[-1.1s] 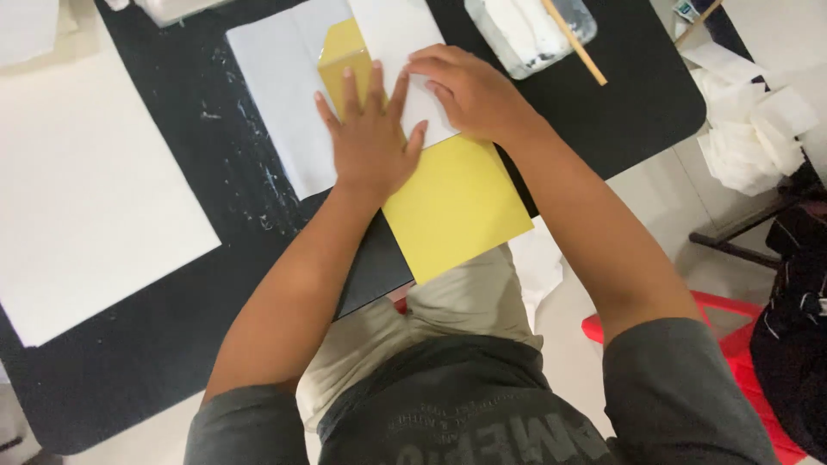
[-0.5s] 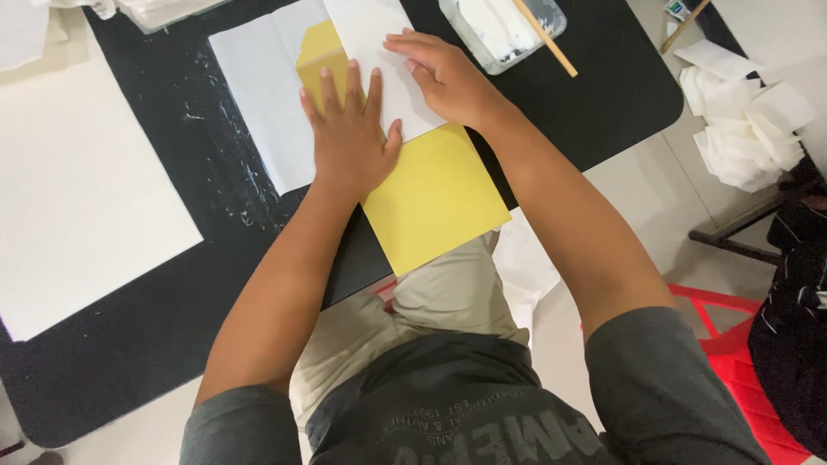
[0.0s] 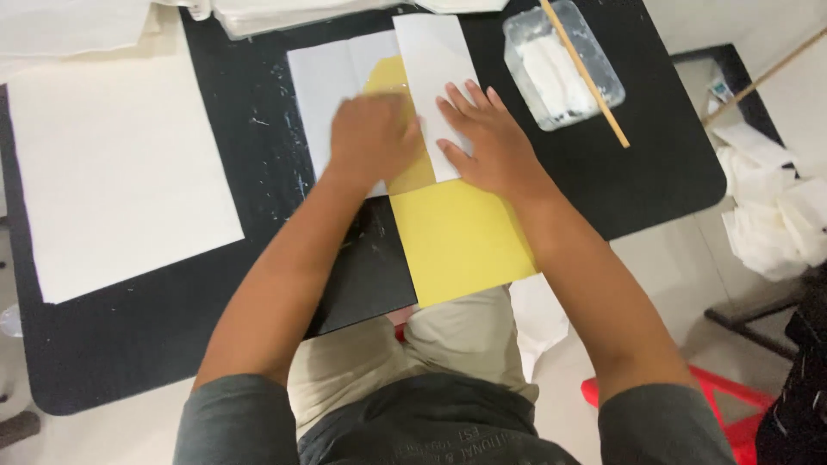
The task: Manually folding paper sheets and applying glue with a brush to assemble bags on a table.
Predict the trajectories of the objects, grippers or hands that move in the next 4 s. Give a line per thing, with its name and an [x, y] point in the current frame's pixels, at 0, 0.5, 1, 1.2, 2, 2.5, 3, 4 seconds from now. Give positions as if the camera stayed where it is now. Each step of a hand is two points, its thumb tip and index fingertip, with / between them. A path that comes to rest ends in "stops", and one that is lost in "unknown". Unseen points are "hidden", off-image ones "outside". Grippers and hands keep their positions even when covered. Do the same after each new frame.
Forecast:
white paper sheet wrapping a yellow template: [392, 110] [392, 110] [395, 109] [393, 104] [392, 103] [389, 105] [409, 102] [420, 108]
left hand: [414, 118]/[397, 119] [352, 55]/[339, 43] [349, 50]/[338, 46] [332, 35]/[325, 41] [332, 68]/[301, 50] [377, 178]/[355, 137] [391, 177]/[375, 119] [441, 184]/[431, 135]
right hand: [442, 143]/[439, 100] [441, 143]/[437, 102] [438, 146]/[438, 105] [437, 141]/[439, 106] [439, 137]/[437, 103] [416, 108]/[419, 61] [420, 100]/[417, 62] [455, 96]/[424, 49]

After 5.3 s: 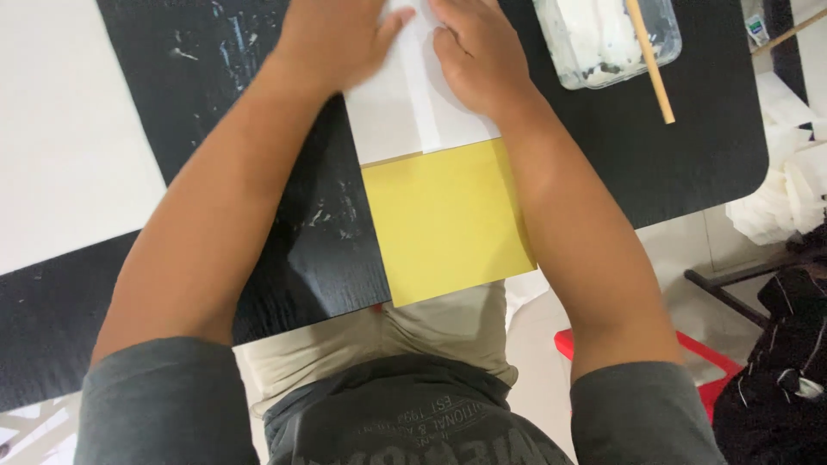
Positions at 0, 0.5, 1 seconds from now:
white paper sheet wrapping a yellow template: [411, 65] [413, 70] [387, 49]

